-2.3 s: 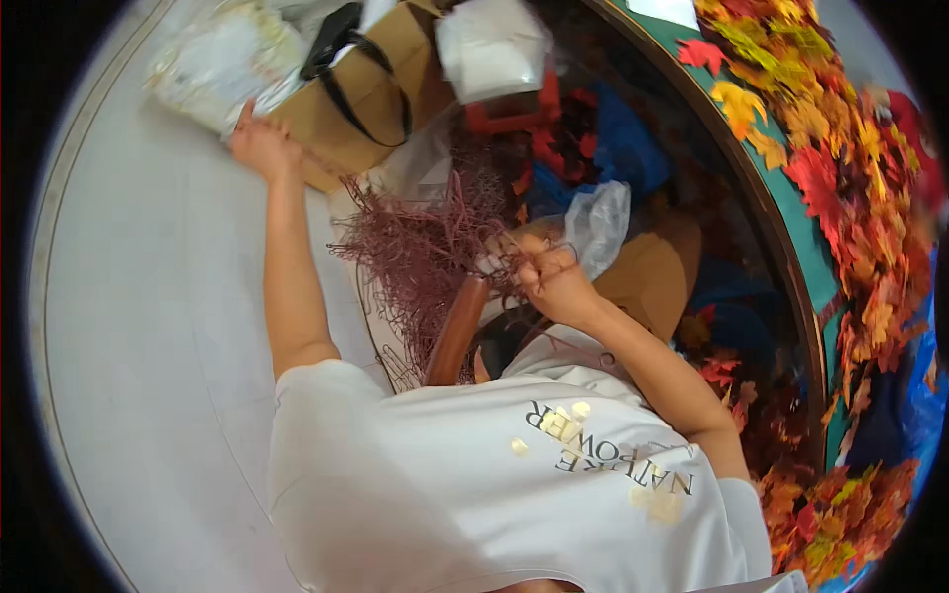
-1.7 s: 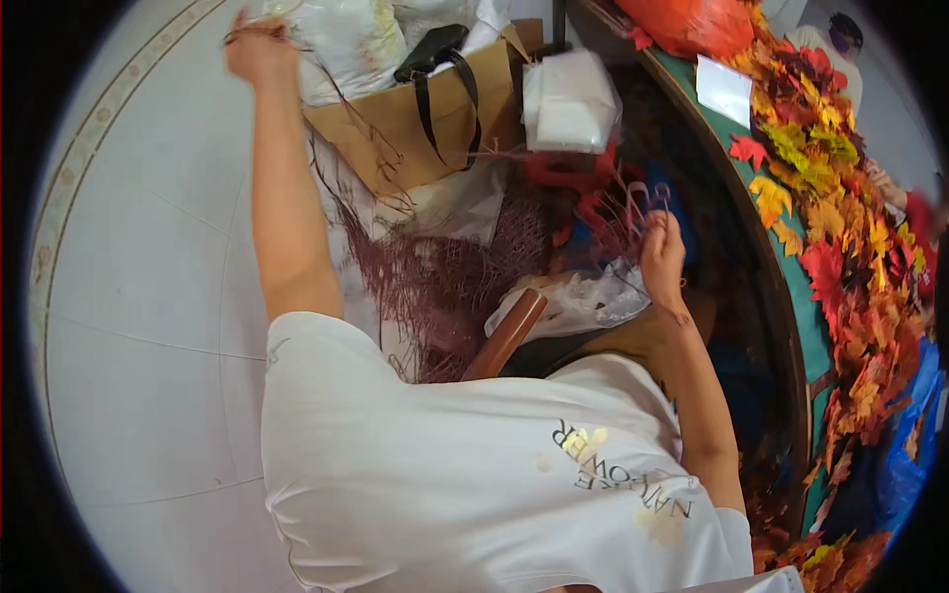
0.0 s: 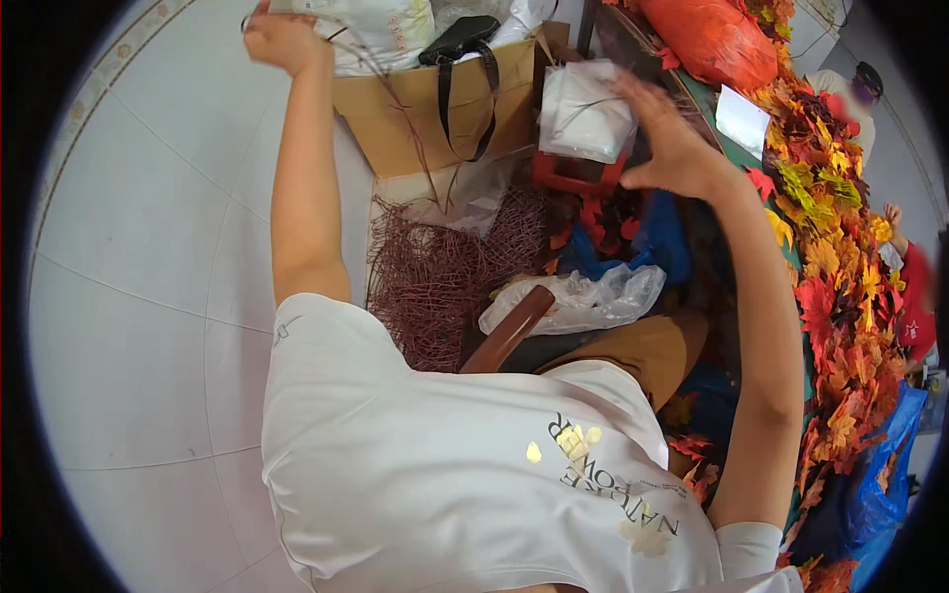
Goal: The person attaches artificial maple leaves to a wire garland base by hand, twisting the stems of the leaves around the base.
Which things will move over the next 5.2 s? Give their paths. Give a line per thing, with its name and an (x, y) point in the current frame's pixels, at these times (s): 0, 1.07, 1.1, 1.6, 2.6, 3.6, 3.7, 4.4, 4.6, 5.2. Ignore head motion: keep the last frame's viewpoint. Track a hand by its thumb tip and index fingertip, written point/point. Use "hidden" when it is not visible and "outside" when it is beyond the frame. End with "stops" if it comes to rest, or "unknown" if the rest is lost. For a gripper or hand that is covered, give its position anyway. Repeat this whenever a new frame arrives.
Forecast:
brown wire garland base: (393, 96) (699, 172) (700, 167) (674, 242) (748, 464) (707, 327) (701, 318) (695, 295) (690, 305) (801, 485)
left hand: (265, 18)/(275, 3) (691, 174)/(694, 165) (687, 171)/(690, 160) (545, 109)/(549, 99) (592, 322)/(605, 319) (664, 255)/(690, 225) (645, 283)/(675, 254) (624, 245)/(640, 238) (612, 223)/(642, 223) (487, 231)/(489, 221)
right hand: (639, 149)/(642, 74) (719, 171)/(712, 168) (728, 173)/(718, 170) (775, 354)/(760, 366) (813, 489)/(811, 476) (755, 376)/(744, 359) (769, 387)/(758, 368) (804, 446)/(805, 433) (804, 467)/(805, 451) (821, 529)/(825, 519)

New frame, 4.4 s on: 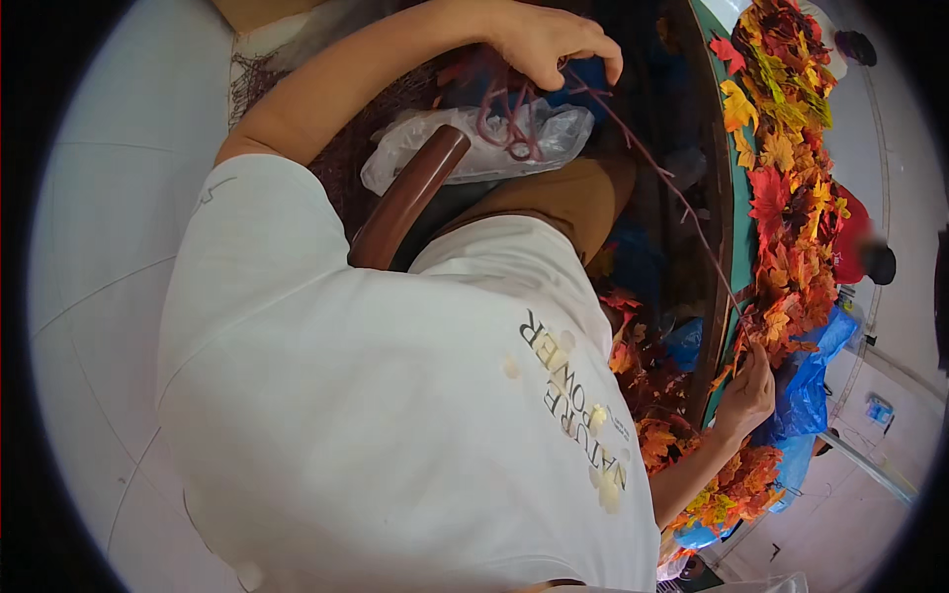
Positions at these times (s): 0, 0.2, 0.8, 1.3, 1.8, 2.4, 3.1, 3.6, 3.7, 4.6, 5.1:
brown wire garland base: (652, 163) (643, 172) (741, 385) (775, 359) (642, 352) (682, 314) (593, 303) (654, 373) (665, 374) (702, 336) (709, 135)
finished maple leaf garland: (612, 376) (612, 376) (612, 376) (612, 376) (612, 376) (612, 376) (618, 357) (665, 414) (670, 417) (652, 397) (630, 467)
left hand: (561, 86)/(585, 79) (542, 56)/(587, 62) (364, 70)/(367, 58) (656, 314)/(661, 314) (671, 345)/(677, 327) (643, 347)/(642, 337) (591, 251)/(584, 237) (648, 246)/(669, 261) (682, 311)/(700, 324) (733, 302)/(731, 306) (743, 83)/(744, 90)
right hand: (754, 355)/(756, 342) (750, 374)/(753, 359) (761, 436)/(764, 426) (779, 439)/(783, 422) (686, 415)/(667, 384) (671, 324)/(683, 303) (609, 349)/(610, 345) (719, 424)/(721, 417) (730, 422)/(730, 417) (680, 424)/(670, 426) (675, 519)/(668, 519)

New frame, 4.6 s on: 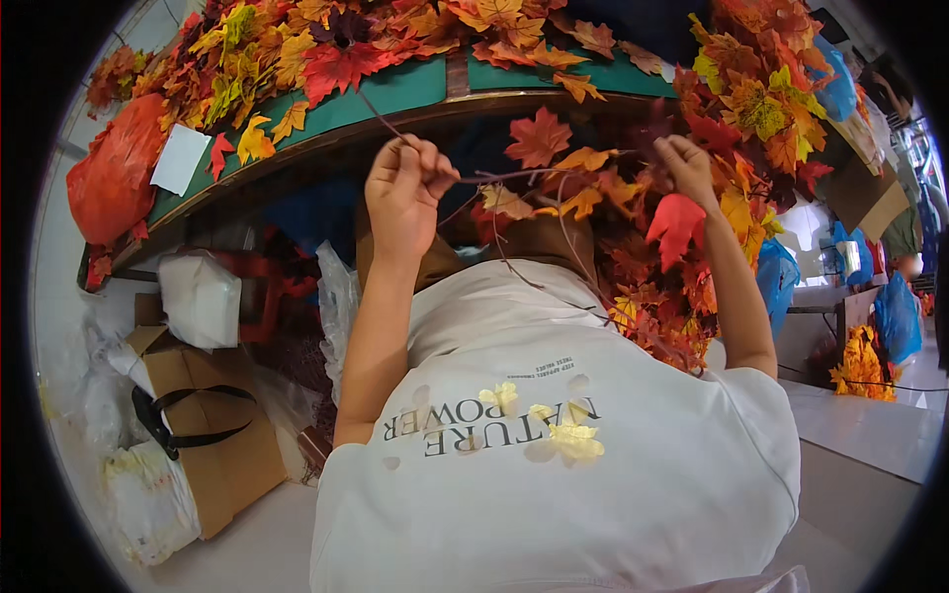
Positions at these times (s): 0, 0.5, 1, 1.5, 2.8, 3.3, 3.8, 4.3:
brown wire garland base: (467, 179) (256, 228) (330, 262) hidden (389, 139) (398, 128) (403, 121) (401, 101)
finished maple leaf garland: (608, 185) (717, 209) (718, 231) (719, 244) (644, 116) stops
orange maple leaf sprig: hidden hidden hidden hidden outside (522, 1) outside outside
left hand: (410, 149)/(420, 145) (194, 241)/(200, 232) (256, 187)/(263, 180) (350, 192)/(350, 188) (396, 141)/(396, 138) (406, 135)/(405, 130) (409, 127)/(409, 123) (404, 108)/(405, 103)
right hand: (651, 147)/(654, 161) (800, 168)/(800, 174) unknown

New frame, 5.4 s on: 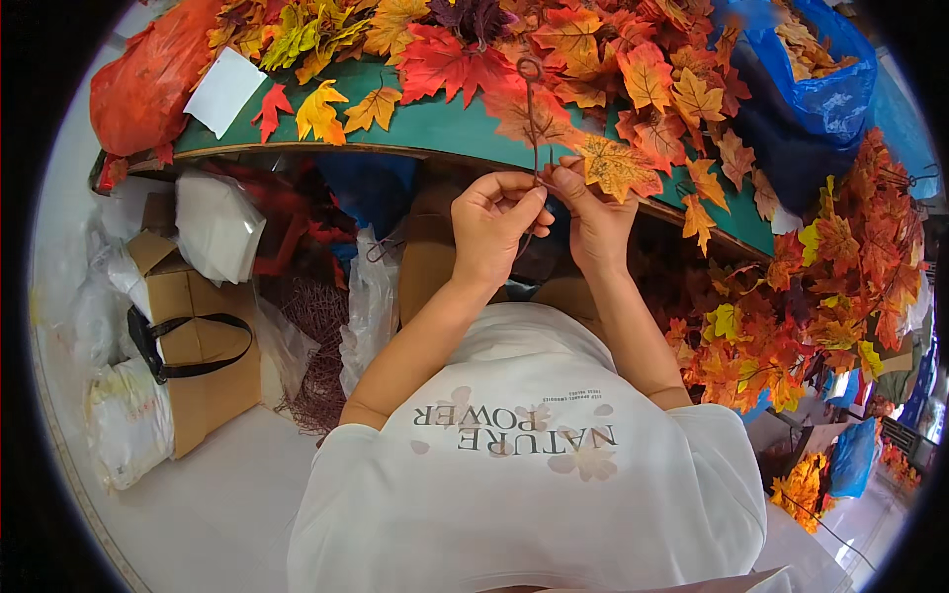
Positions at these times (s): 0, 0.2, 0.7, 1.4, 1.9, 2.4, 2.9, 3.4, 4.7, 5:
brown wire garland base: (537, 178) (537, 178) (537, 178) (516, 183) (404, 234) (372, 210) (357, 214) (373, 217) (392, 208) (405, 203)
orange maple leaf sprig: (575, 145) (574, 145) (572, 148) (548, 167) (356, 187) (314, 185) (295, 204) (310, 206) (331, 184) (344, 173)
bunch of yellow-green maple leaves: (311, 33) (311, 33) (311, 33) (311, 33) (311, 33) (311, 33) (311, 34) outside outside (402, 9)
left hand: (539, 189)/(536, 182) (539, 191)/(536, 184) (538, 191)/(535, 182) (515, 203)/(504, 188) (404, 217)/(406, 204) (374, 216)/(376, 211) (364, 221)/(367, 217) (379, 223)/(382, 220) (400, 220)/(398, 206) (411, 215)/(412, 201)
right hand: (568, 168)/(575, 159) (562, 173)/(568, 161) (557, 175)/(563, 165) (519, 185)/(521, 179) (428, 154)/(409, 137) (463, 75)/(457, 57) (358, 34)/(335, 37) outside (440, 21)/(440, 21) (447, 3)/(443, 0)

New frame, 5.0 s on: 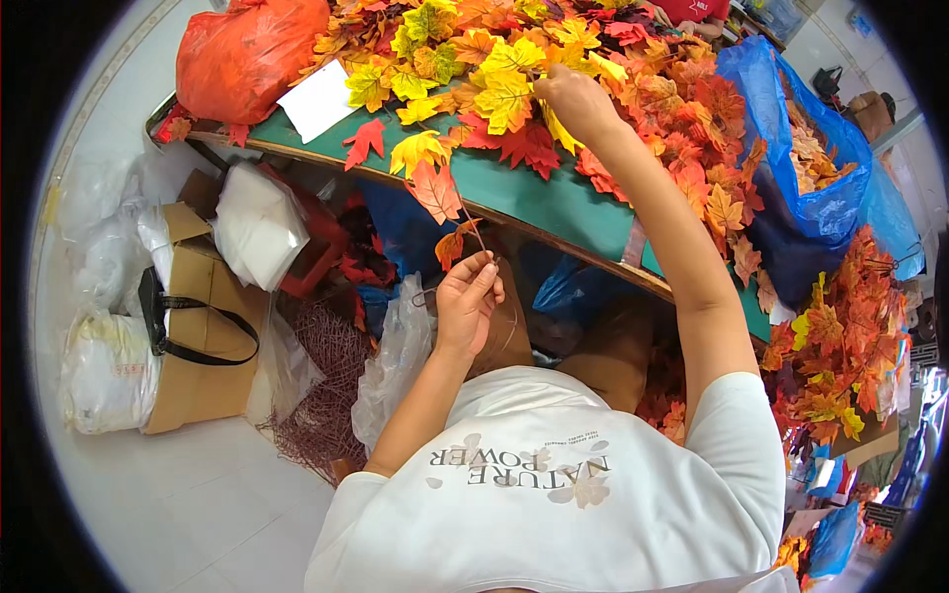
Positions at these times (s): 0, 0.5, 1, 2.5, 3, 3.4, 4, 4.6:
brown wire garland base: (486, 255) (483, 254) (479, 247) (485, 233) (490, 243) (510, 234) (547, 254) (556, 256)
orange maple leaf sprig: (442, 213) (438, 214) (433, 210) (434, 197) (437, 203) (439, 201) (475, 208) (489, 201)
yellow maple leaf sprig: hidden hidden hidden (604, 77) (641, 58) (652, 113) (564, 230) (570, 231)
bunch of yellow-green maple leaves: (519, 89) (532, 99) (526, 100) (538, 126) stops
left hand: (490, 266)/(492, 255) (487, 266)/(490, 255) (484, 260)/(485, 250) (489, 244)/(490, 233) (496, 254)/(495, 244) (518, 247)/(514, 235) (550, 264)/(548, 252) (559, 262)/(555, 249)
right hand: (552, 95)/(548, 91) (558, 81)/(556, 78) (554, 81)/(553, 80) (628, 79)/(630, 83) (664, 86)/(665, 80) (666, 131)/(667, 126) (573, 247)/(570, 245) (583, 244)/(576, 245)

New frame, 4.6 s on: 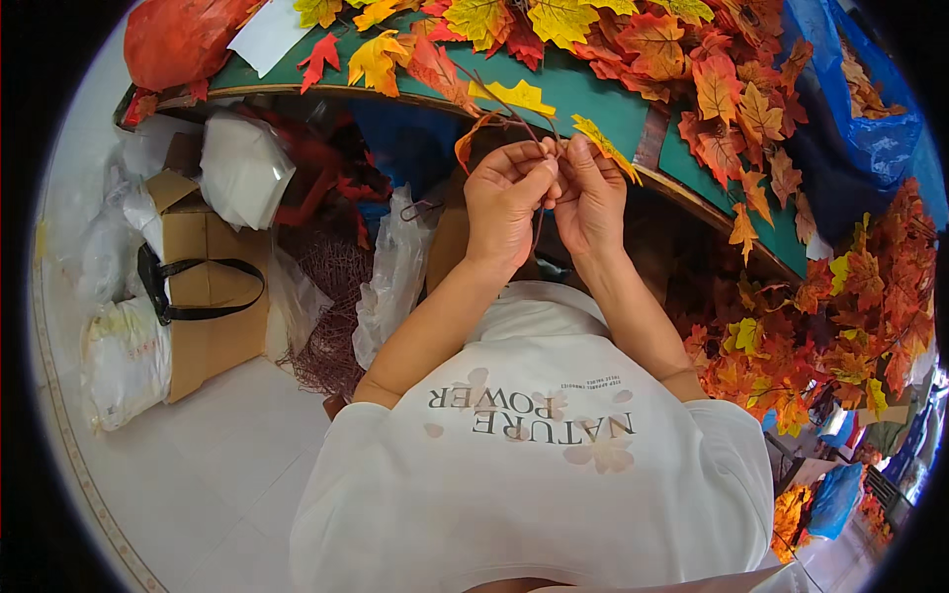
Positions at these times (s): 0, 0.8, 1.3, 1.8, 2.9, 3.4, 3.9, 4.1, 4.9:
brown wire garland base: (544, 156) (548, 160) (550, 155) (554, 158) (563, 171) stops
orange maple leaf sprig: (452, 96) (456, 98) (462, 95) (466, 93) (486, 99) (516, 84) (496, 95) (498, 88) (513, 101)
yellow maple leaf sprig: (560, 125) (565, 128) (572, 136) (581, 139) (603, 139) stops
left hand: (548, 163)/(543, 147) (553, 166)/(548, 151) (553, 165)/(546, 150) (557, 167)/(550, 151) (566, 175)/(558, 160) stops
right hand: (578, 140)/(570, 141) (581, 145)/(572, 145) (571, 153)/(570, 145) (583, 163)/(574, 155) (586, 164)/(586, 159) (590, 163)/(590, 158) (588, 162)/(588, 156) stops

